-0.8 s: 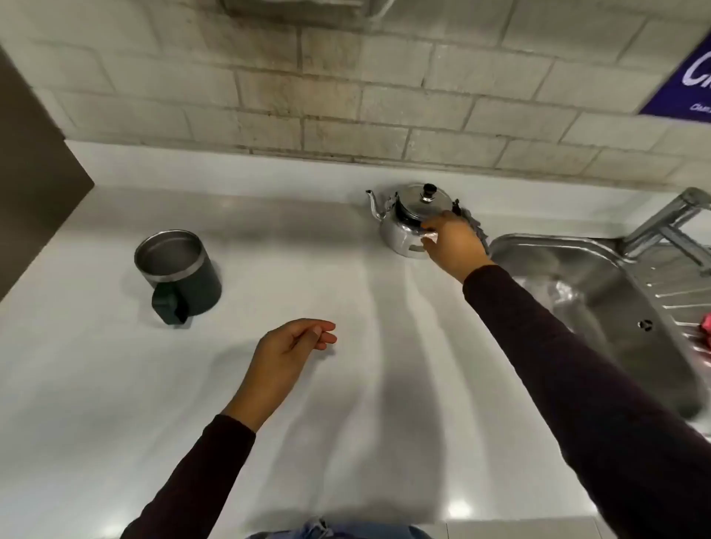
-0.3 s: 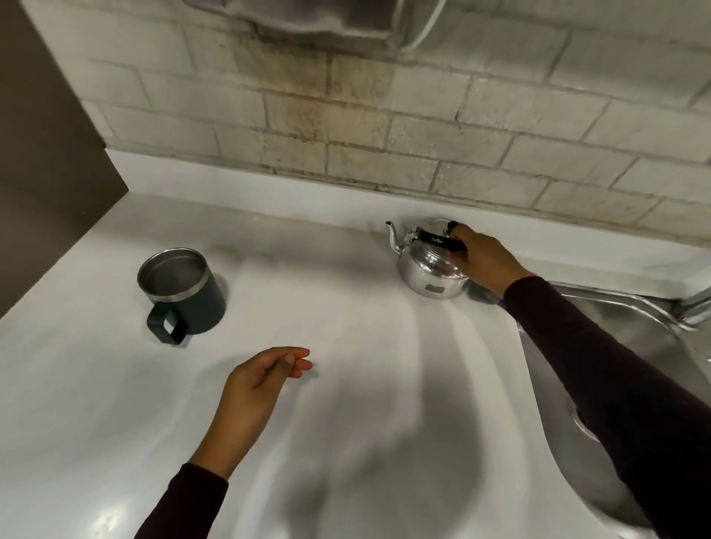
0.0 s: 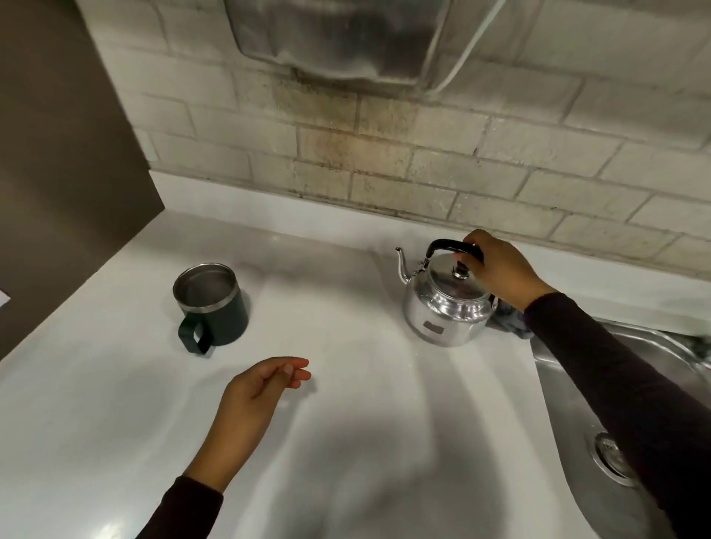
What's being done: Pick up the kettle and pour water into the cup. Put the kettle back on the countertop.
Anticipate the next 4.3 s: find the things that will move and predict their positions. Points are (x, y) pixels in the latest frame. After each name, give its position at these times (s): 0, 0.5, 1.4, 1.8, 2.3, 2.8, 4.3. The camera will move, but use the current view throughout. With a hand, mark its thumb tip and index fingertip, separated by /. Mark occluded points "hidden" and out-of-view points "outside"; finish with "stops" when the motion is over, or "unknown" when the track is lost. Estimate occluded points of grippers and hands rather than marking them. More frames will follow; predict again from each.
silver kettle with black handle: (449, 300) (365, 330) (300, 300) (304, 297) (317, 289) (326, 284) (439, 308)
left hand: (287, 364)/(307, 362) (229, 371)/(252, 367) (166, 386)/(187, 380) (162, 383)/(184, 377) (163, 384)/(184, 378) (167, 382)/(190, 377) (304, 352)/(324, 354)
right hand: (458, 253)/(463, 251) (343, 242)/(338, 225) (223, 234)/(220, 229) (211, 237)/(211, 231) (210, 233)/(215, 225) (212, 234)/(216, 223) (451, 233)/(474, 249)

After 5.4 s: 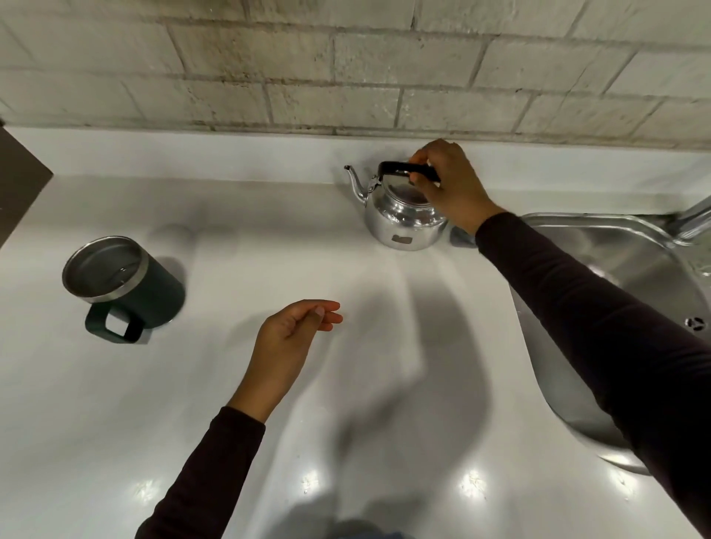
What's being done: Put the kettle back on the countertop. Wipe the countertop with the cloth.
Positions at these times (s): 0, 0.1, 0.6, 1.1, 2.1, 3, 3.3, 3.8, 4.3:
dark green metal mug: (126, 284) (126, 284) (126, 284) (126, 284) (88, 257) outside (29, 294) (112, 291) (68, 301)
gray cloth: (462, 237) (462, 237) (475, 214) (357, 304) (209, 281) (127, 316) (178, 364) (243, 358) (279, 369)
left hand: (317, 306)/(340, 306) (320, 309)/(341, 308) (301, 311)/(323, 308) (167, 332)/(191, 328) (78, 284)/(57, 309) outside (31, 321)/(9, 358) (118, 311)/(103, 342) (86, 347)/(89, 351)
right hand: (412, 178)/(413, 169) (412, 208)/(409, 197) (463, 238)/(460, 226) (350, 346)/(352, 338) (206, 274)/(222, 255) (96, 329)/(97, 330) (195, 369)/(184, 371) (249, 369)/(232, 351) (289, 375)/(270, 365)

